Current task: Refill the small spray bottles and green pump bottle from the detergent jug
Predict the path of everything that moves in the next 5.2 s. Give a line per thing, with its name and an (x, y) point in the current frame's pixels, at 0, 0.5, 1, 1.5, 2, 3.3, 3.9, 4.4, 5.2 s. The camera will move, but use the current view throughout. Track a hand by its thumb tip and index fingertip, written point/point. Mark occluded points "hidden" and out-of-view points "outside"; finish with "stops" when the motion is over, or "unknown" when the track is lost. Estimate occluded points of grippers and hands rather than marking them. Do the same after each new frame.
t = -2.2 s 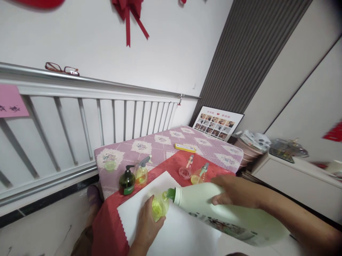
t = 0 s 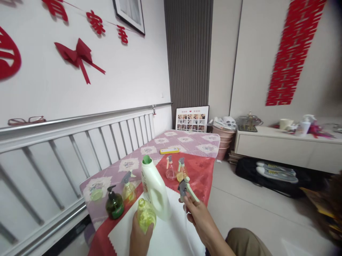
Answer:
yellow spray bottle body: (153, 235) (160, 247) (160, 249) (159, 250) (159, 251) (161, 249) (162, 248) (161, 254) (161, 251)
grey and green trigger spray head: (185, 190) (206, 207) (167, 213) (162, 233) (157, 233) (162, 232) (163, 233) (157, 231) (155, 228)
right hand: (183, 192)/(180, 199) (188, 200)/(186, 198) (159, 219)/(160, 207) (154, 235)/(151, 222) (157, 237)/(151, 232) (154, 243)/(155, 232) (155, 243)/(154, 235) (155, 240)/(159, 233) (156, 238)/(152, 232)

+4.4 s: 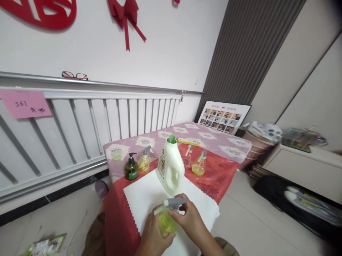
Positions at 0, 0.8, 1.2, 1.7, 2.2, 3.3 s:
right hand: (170, 210)/(174, 206) (173, 209)/(168, 202) (172, 208)/(168, 204) (174, 210)/(168, 200) (172, 209)/(172, 197) (173, 206)/(168, 200)

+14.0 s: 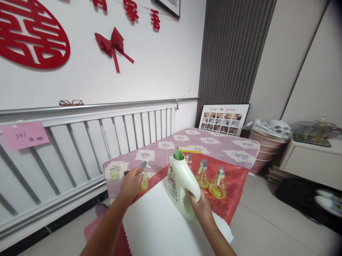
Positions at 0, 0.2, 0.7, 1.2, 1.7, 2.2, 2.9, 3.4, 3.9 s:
pale yellow spray bottle body: (144, 181) (144, 181) (147, 182) (161, 209) (169, 227) (164, 246) (164, 249) (164, 252) outside
grey and green trigger spray head: (144, 165) (144, 165) (149, 166) (150, 185) (156, 206) (173, 206) (170, 211) (170, 215) (170, 227)
left hand: (141, 173)/(142, 168) (146, 162)/(145, 156) (152, 167)/(148, 167) (149, 184)/(150, 184) (157, 208)/(157, 206) (158, 252)/(153, 218) outside/(153, 229) outside/(153, 231) outside/(154, 232)
right hand: (190, 192)/(191, 188) (191, 193)/(192, 188) (191, 193)/(191, 190) (191, 195)/(192, 189) (166, 231)/(165, 215) (169, 220)/(165, 213) (165, 223)/(168, 218) (165, 226)/(169, 224) (161, 229)/(166, 225)

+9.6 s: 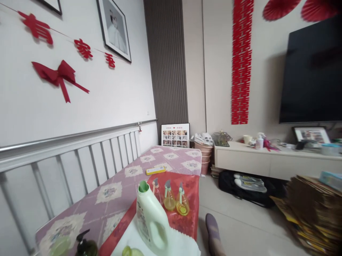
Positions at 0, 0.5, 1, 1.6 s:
pale green detergent jug: (152, 219) (151, 220) (158, 225) (174, 250)
right hand: (195, 230)/(188, 226) (159, 220)/(161, 209) (163, 218)/(163, 210) (168, 232)/(174, 234)

